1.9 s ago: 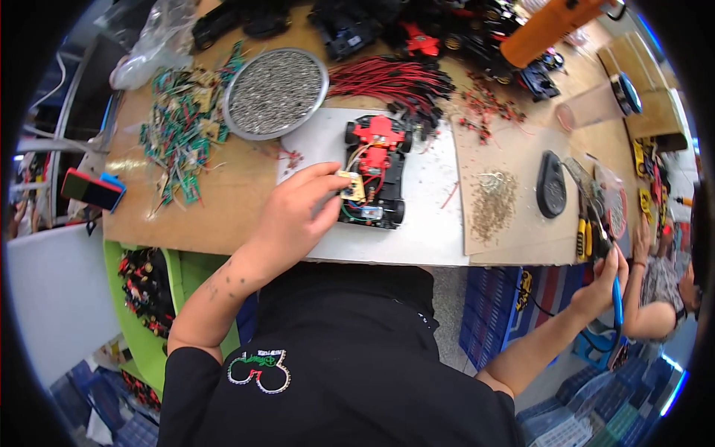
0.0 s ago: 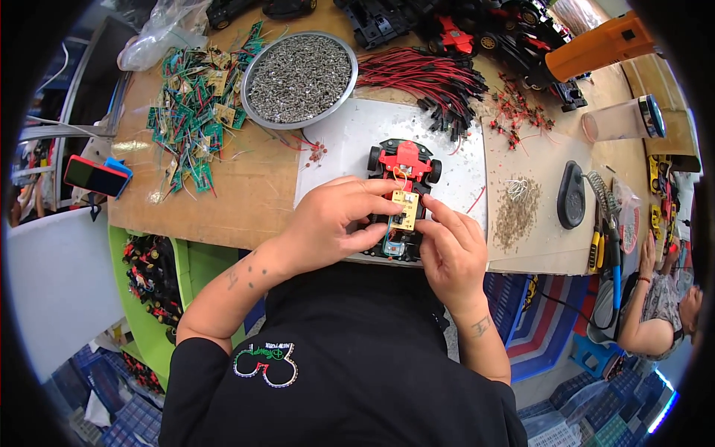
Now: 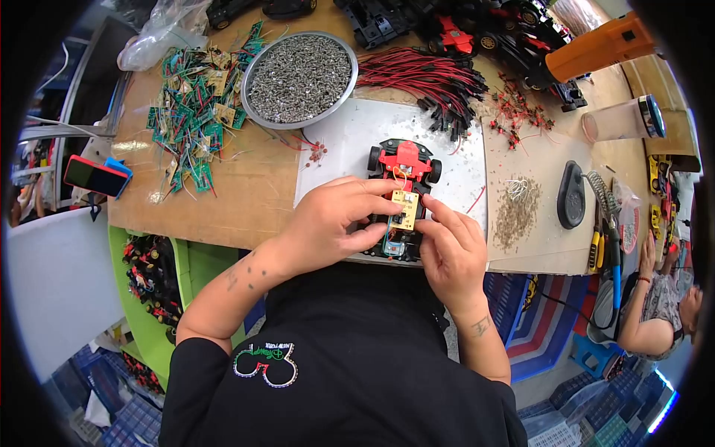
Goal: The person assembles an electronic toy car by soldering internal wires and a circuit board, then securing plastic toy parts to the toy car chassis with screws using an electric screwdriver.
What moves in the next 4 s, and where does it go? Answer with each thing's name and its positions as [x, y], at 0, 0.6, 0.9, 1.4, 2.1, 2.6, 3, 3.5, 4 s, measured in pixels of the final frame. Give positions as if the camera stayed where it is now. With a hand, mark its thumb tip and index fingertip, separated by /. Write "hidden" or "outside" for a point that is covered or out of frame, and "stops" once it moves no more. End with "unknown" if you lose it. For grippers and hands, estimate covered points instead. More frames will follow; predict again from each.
black and red toy car chassis: [401, 199] [401, 199] [401, 199] [401, 199] [412, 182] [412, 181] [408, 181] [409, 186] [410, 189]
small tan circuit board: [404, 209] [407, 204] [414, 201] [417, 202] hidden hidden hidden hidden [411, 194]
orange electric screwdriver: [598, 48] [598, 48] [598, 48] [598, 48] [598, 48] [587, 167] [585, 244] [585, 260] [566, 260]
left hand: [382, 229]/[394, 209] [327, 122]/[327, 118] [311, 93]/[309, 96] [334, 115]/[330, 114] [411, 216]/[409, 210] [409, 208]/[406, 207] [411, 207]/[407, 206] [403, 211]/[404, 204] [399, 214]/[404, 206]
right hand: [429, 236]/[422, 223] [410, 223]/[419, 188] [417, 219]/[426, 185] [417, 222]/[427, 188] [493, 175]/[518, 143] [594, 153]/[559, 101] [616, 266]/[566, 168] [592, 291]/[538, 175] [547, 281]/[512, 185]

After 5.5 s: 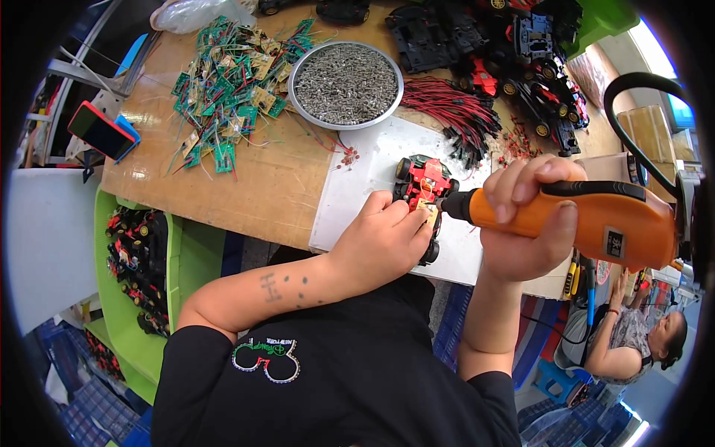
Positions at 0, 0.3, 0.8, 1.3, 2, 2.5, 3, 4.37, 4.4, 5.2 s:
black and red toy car chassis: [423, 203] [426, 201] [323, 228] hidden hidden hidden hidden hidden hidden hidden
small tan circuit board: [427, 213] [429, 211] [324, 219] hidden hidden hidden hidden hidden hidden hidden
orange electric screwdriver: [575, 218] [573, 199] [603, 234] [588, 187] [613, 124] stops
black and red toy car chassis: [422, 37] [422, 37] hidden hidden [459, 38] [418, 137] [387, 156] [383, 180] stops
left hand: [413, 238]/[428, 223] [413, 238]/[430, 221] [305, 250]/[313, 233] [170, 211]/[162, 205] [462, 44]/[462, 36] [425, 161]/[383, 89] [408, 144]/[392, 113] [365, 187]/[367, 159] [365, 187]/[368, 157] [369, 198]/[371, 162]
right hand: [577, 211]/[543, 164] [553, 189]/[524, 154] [624, 221]/[605, 184] [586, 164]/[572, 142] [491, 167]/[513, 136] [412, 205]/[434, 156] [390, 229]/[416, 162] [442, 204]/[450, 191] [435, 206]/[445, 195] [391, 214]/[400, 215]

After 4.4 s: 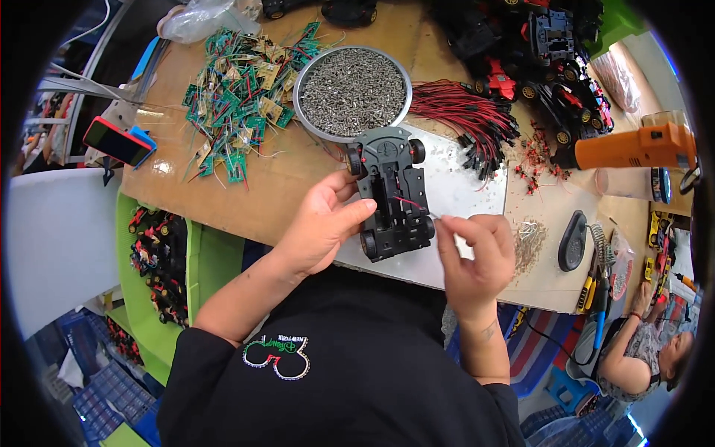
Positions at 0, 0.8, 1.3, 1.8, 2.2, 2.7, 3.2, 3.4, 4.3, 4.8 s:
black and red toy car chassis: [391, 193] [393, 194] [402, 194] [427, 211] [412, 215] [432, 228] stops
left hand: [371, 202]/[376, 169] [375, 213]/[379, 174] [380, 229]/[384, 182] [369, 167]/[373, 144] [422, 184]/[420, 150] [448, 193]/[448, 173] [433, 225]/[442, 212] [448, 219]/[449, 211] [433, 217]/[438, 200] [437, 215]/[442, 202]
right hand: [441, 223]/[450, 214] [397, 229]/[404, 232] [399, 214]/[411, 205] [447, 208]/[440, 204] [444, 220]/[441, 221] [458, 212]/[461, 201] [456, 213]/[458, 200] [447, 222]/[447, 208] [447, 226]/[447, 211] [446, 228]/[452, 217]

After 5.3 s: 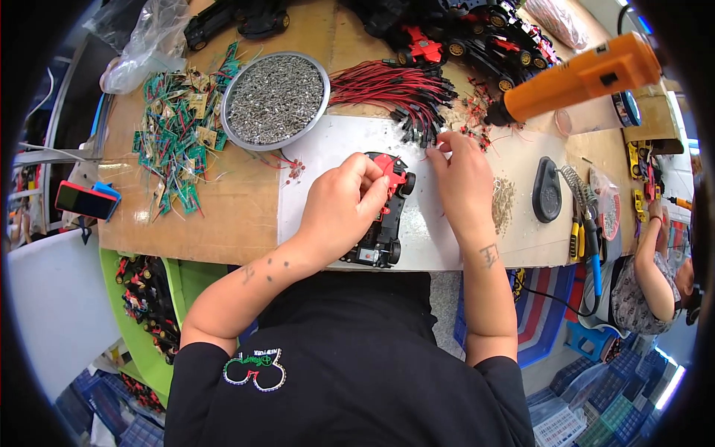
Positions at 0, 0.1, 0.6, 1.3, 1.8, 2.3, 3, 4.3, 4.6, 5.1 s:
orange electric screwdriver: [581, 78] [581, 78] [581, 78] [581, 78] [581, 78] [581, 78] [581, 78] [527, 132] [493, 137] [468, 170]
black and red toy car chassis: [382, 210] [382, 210] [382, 210] [382, 210] [382, 210] [382, 210] [371, 199] [366, 207] stops
left hand: [386, 183]/[378, 182] [381, 179]/[373, 177] [345, 201]/[334, 167] [363, 237]/[366, 222] [360, 240]/[366, 232] [363, 210]/[363, 202] [361, 260]/[357, 237] [269, 107]/[271, 102] [271, 108]/[271, 105] [351, 202]/[342, 196]
right hand: [437, 150]/[443, 141] [434, 154]/[441, 148] [438, 161]/[443, 157] [381, 236]/[384, 225] [382, 240]/[384, 224] [391, 241]/[387, 226] [385, 242]/[385, 234] [525, 113]/[497, 65] [502, 131]/[461, 72] [500, 158]/[434, 99]

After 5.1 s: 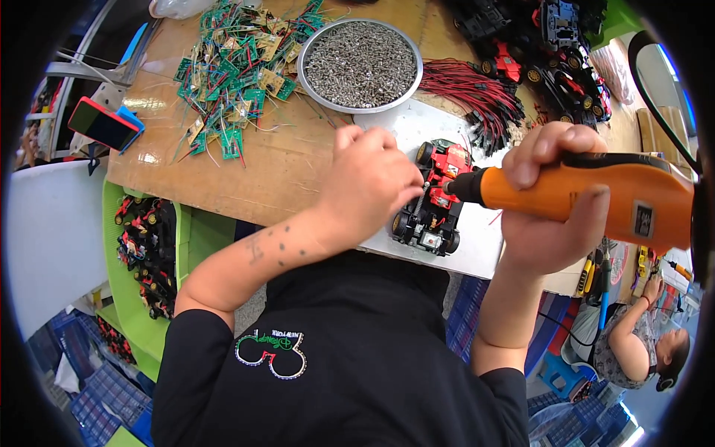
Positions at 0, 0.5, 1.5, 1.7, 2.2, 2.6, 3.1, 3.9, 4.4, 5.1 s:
orange electric screwdriver: [587, 198] [583, 235] [580, 239] [577, 237] [572, 239] [588, 272] [579, 289] [568, 269] [610, 254] [638, 166]
left hand: [417, 189]/[411, 181] [420, 206]/[416, 199] [418, 240]/[425, 233] [416, 241]/[425, 234] [416, 241]/[424, 236] [426, 243]/[425, 231] [426, 240]/[426, 231] [434, 256]/[423, 218] [430, 254]/[418, 224] [358, 136]/[357, 128]
right hand: [607, 196]/[566, 129] [589, 244]/[549, 167] [563, 227]/[540, 183] [554, 219]/[536, 183] [534, 224]/[522, 190] [597, 279]/[567, 214] [583, 317]/[555, 235] [553, 264]/[541, 219] [622, 272]/[620, 199] [581, 251]/[595, 233]

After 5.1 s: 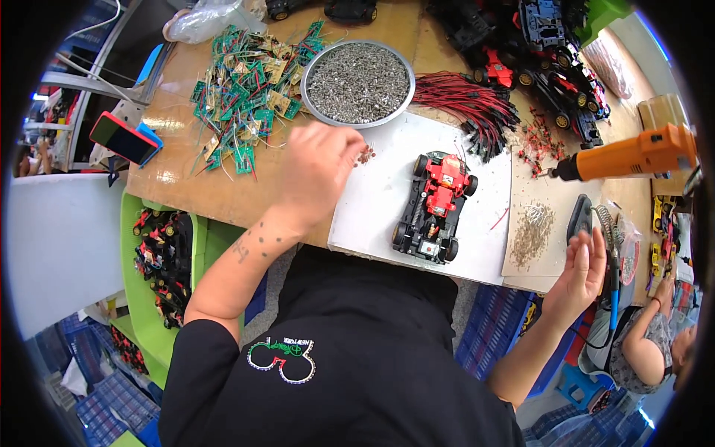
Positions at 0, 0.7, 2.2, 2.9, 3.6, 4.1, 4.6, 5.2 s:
blue-handled soldering iron: [614, 279] [615, 290] [534, 289] [486, 296] [493, 279] [484, 242] [473, 264] [424, 249]
small green circuit board with wires: [244, 159] [244, 159] [244, 159] [244, 159] [244, 159] [244, 159] [244, 159] [264, 157]
left hand: [357, 150]/[356, 143] [464, 194]/[458, 187] [414, 235]/[411, 228] [412, 247]/[413, 237] [414, 245]/[413, 235] [426, 220]/[422, 213] [363, 194]/[358, 186] [279, 176]/[263, 172]
right hand: [585, 249]/[599, 229] [613, 282]/[617, 270] [497, 294]/[513, 277] [458, 297]/[470, 284] [450, 296]/[475, 271] [445, 254]/[466, 230] [473, 256]/[492, 233] [443, 250]/[453, 233]

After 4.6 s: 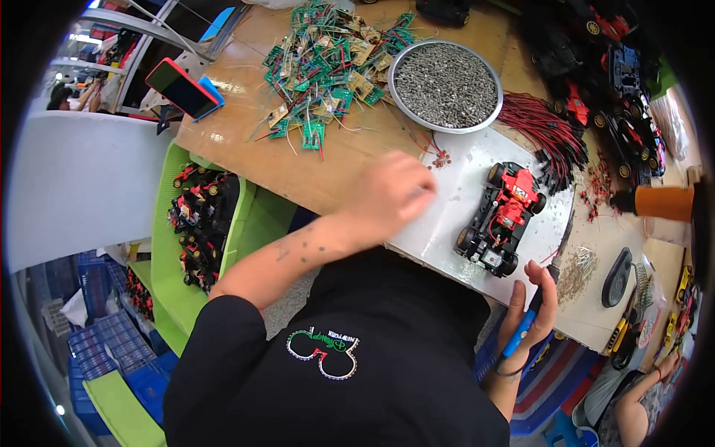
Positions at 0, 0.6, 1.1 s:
blue-handled soldering iron: [538, 296] [523, 280] [480, 247]
small green circuit board with wires: [313, 135] [334, 137] [370, 161]
left hand: [430, 198]/[426, 188] [346, 160]/[329, 152] [363, 166]/[361, 178]
right hand: [518, 283]/[543, 266] [498, 272]/[514, 259] [453, 246]/[459, 228]

